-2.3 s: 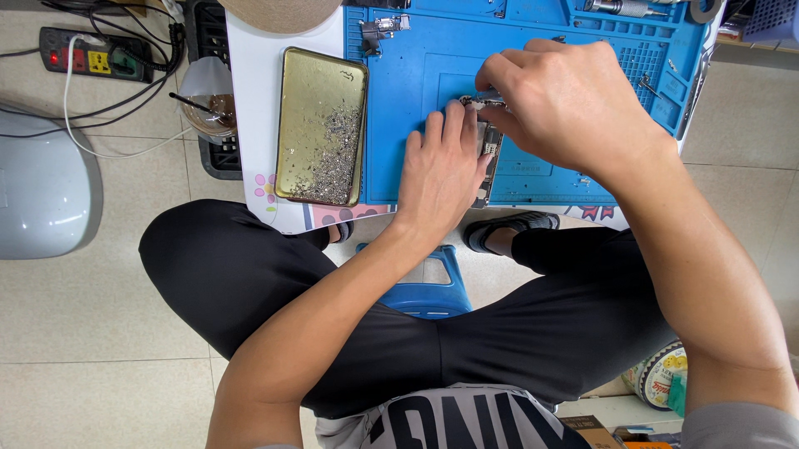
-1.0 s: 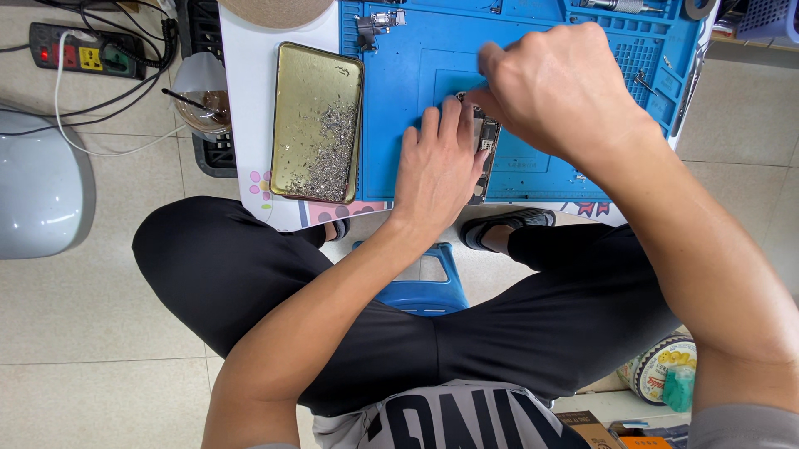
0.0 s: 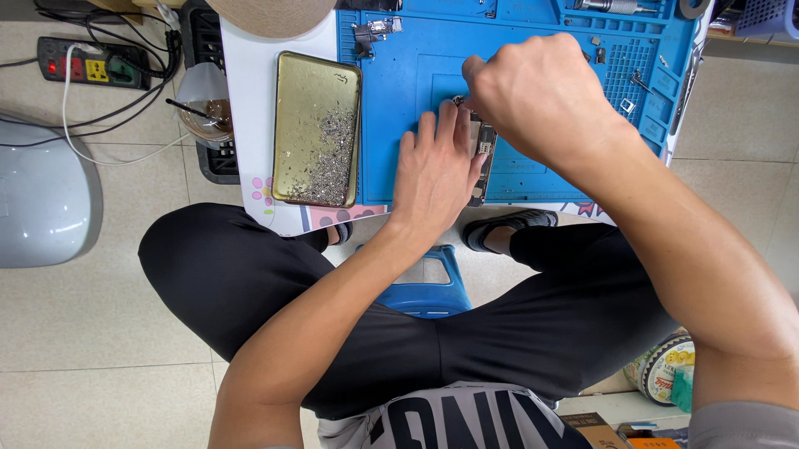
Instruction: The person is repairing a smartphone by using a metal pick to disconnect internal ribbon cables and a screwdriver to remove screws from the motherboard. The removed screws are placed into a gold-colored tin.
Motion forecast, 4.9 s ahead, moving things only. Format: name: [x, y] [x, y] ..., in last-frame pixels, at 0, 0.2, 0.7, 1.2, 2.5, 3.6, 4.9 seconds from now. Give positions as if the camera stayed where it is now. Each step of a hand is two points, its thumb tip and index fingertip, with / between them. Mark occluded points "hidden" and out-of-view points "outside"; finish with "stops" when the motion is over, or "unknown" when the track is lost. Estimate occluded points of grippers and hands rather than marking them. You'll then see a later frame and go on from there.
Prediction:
left hand: [483, 156]/[460, 108] [482, 164]/[456, 111] [458, 198]/[452, 125] [437, 210]/[454, 128] [443, 210]/[453, 127] [467, 186]/[452, 122] [482, 140]/[460, 103]
right hand: [474, 97]/[502, 86] [460, 82]/[514, 99] [505, 82]/[509, 105] [494, 84]/[500, 95] [497, 87]/[487, 94] [491, 94]/[501, 95] [597, 115]/[606, 100]

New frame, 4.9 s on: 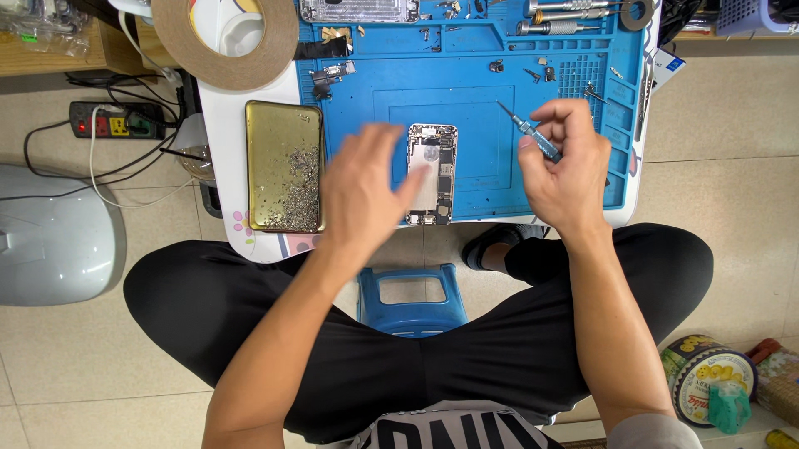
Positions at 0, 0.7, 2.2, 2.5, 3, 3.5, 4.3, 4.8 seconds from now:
blue precision screwdriver: [532, 132] [496, 149] [504, 188] [505, 189] [504, 191] [507, 194] [499, 174] [562, 136]
gold tin tray of screws: [285, 167] [285, 169] [432, 189] [435, 191] [434, 193] [434, 195] [430, 187] [429, 188]
left hand: [427, 166]/[405, 134] [253, 162]/[248, 156] [443, 190]/[428, 156] [428, 193]/[428, 160] [426, 189]/[430, 164] [440, 194]/[436, 167] [439, 186]/[425, 162] [429, 179]/[428, 152]
right hand: [532, 134]/[537, 120] [497, 153]/[496, 138] [469, 181]/[480, 207] [472, 183]/[483, 208] [471, 187]/[483, 211] [467, 191]/[480, 209] [491, 175]/[480, 171] [531, 177]/[563, 122]

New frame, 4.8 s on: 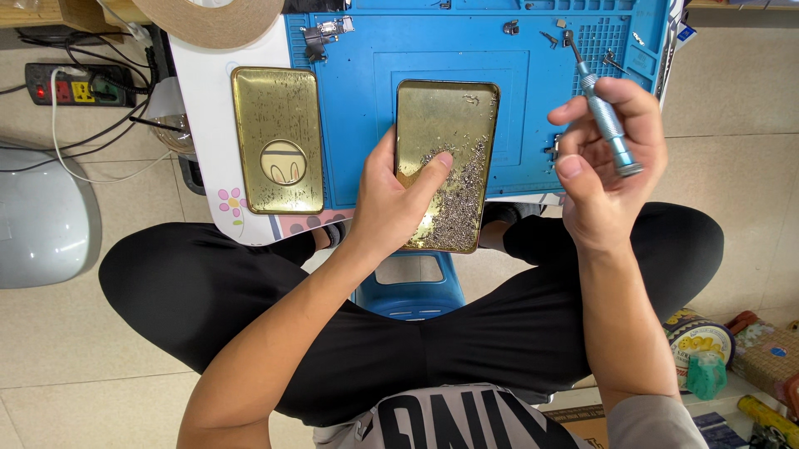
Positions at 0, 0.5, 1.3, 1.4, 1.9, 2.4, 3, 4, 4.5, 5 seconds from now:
blue precision screwdriver: [602, 110] [561, 136] [626, 146] [617, 148] [598, 170] [597, 174] [597, 191] [575, 209] [523, 218] [574, 208]
left hand: [446, 156]/[443, 125] [468, 177]/[425, 112] [436, 171]/[426, 126] [438, 176]/[426, 127] [450, 175]/[431, 123] [462, 174]/[433, 118] [459, 172]/[432, 113] [444, 161]/[443, 131] [451, 167]/[442, 130] [457, 183]/[439, 127]
right hand: [564, 156]/[603, 93] [514, 162]/[534, 144] [651, 154]/[605, 109] [638, 155]/[594, 118] [596, 157]/[564, 151] [600, 161]/[565, 157] [587, 205]/[562, 180] [545, 226]/[535, 205] [494, 227]/[483, 213] [565, 239]/[530, 182]

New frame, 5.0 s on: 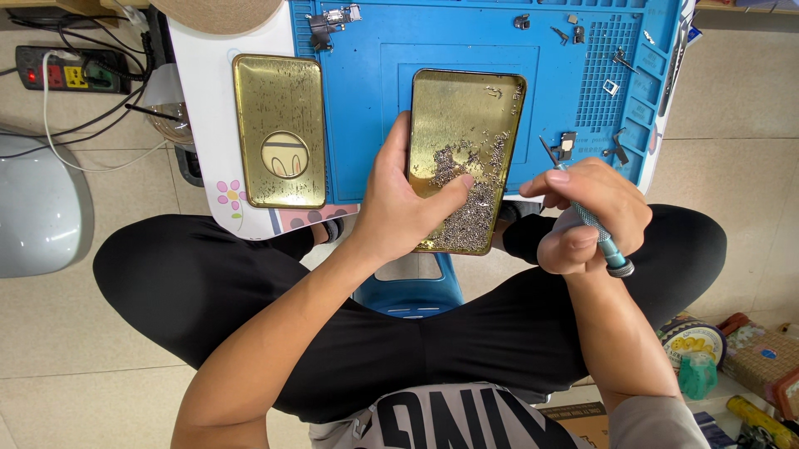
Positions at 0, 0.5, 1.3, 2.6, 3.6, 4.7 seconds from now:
blue precision screwdriver: [587, 210] [581, 229] [545, 233] [570, 166] [547, 159] [580, 181]
gold tin tray of screws: [462, 162] [459, 159] [461, 160] [281, 140] stops
left hand: [466, 181]/[449, 123] [457, 175]/[447, 126] [455, 178]/[446, 126] [239, 112]/[237, 93] [485, 178]/[491, 153] [496, 177]/[501, 166]
right hand: [578, 241]/[541, 182] [581, 243]/[528, 200] [521, 212]/[501, 201] [580, 150]/[547, 153] [569, 143]/[531, 152] [597, 165]/[555, 169]

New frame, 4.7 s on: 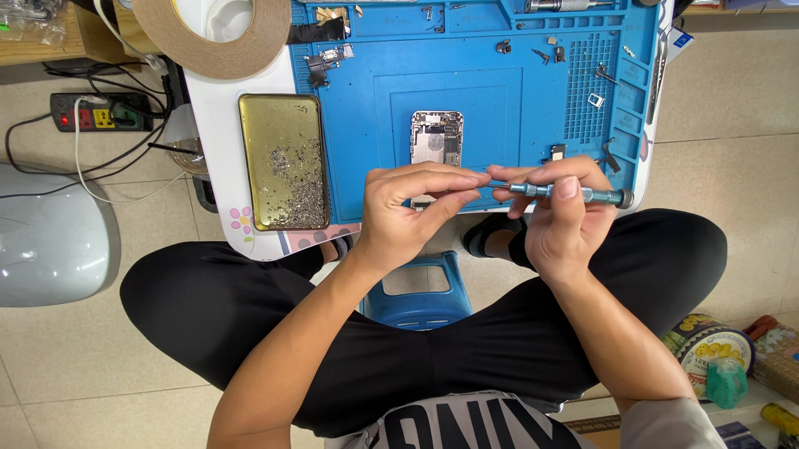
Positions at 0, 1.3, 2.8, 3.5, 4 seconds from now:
blue precision screwdriver: [558, 192] [554, 191] [547, 177] [466, 111] [458, 109]
left hand: [478, 193]/[480, 183] [475, 191]/[479, 184] [475, 191]/[473, 163] [440, 188]/[419, 130] [440, 187]/[417, 131]
right hand: [571, 178]/[536, 182] [546, 176]/[523, 184] [559, 159]/[523, 173] [445, 97]/[451, 107] [434, 98]/[443, 107]

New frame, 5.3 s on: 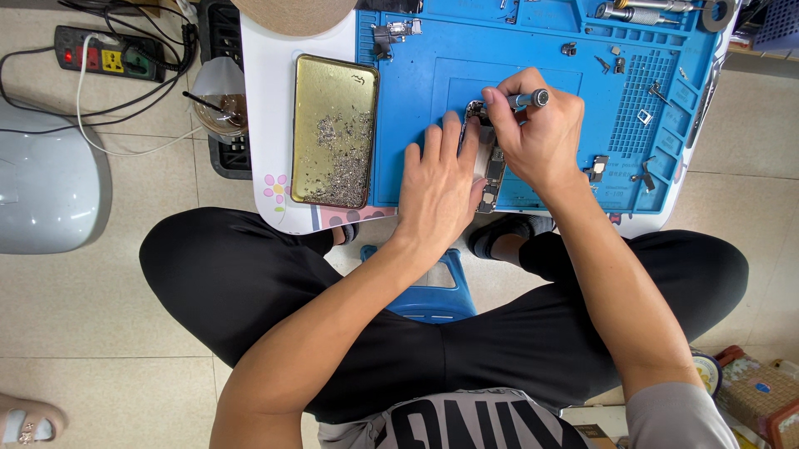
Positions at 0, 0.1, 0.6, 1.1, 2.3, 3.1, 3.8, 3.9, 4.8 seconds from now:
right hand: [490, 88]/[501, 99] [488, 91]/[499, 96] [468, 109]/[488, 99] [495, 104]/[502, 92] [483, 109]/[539, 110] [470, 110]/[507, 96] [512, 98]/[511, 106] [510, 99]/[513, 110] [499, 98]/[497, 104]

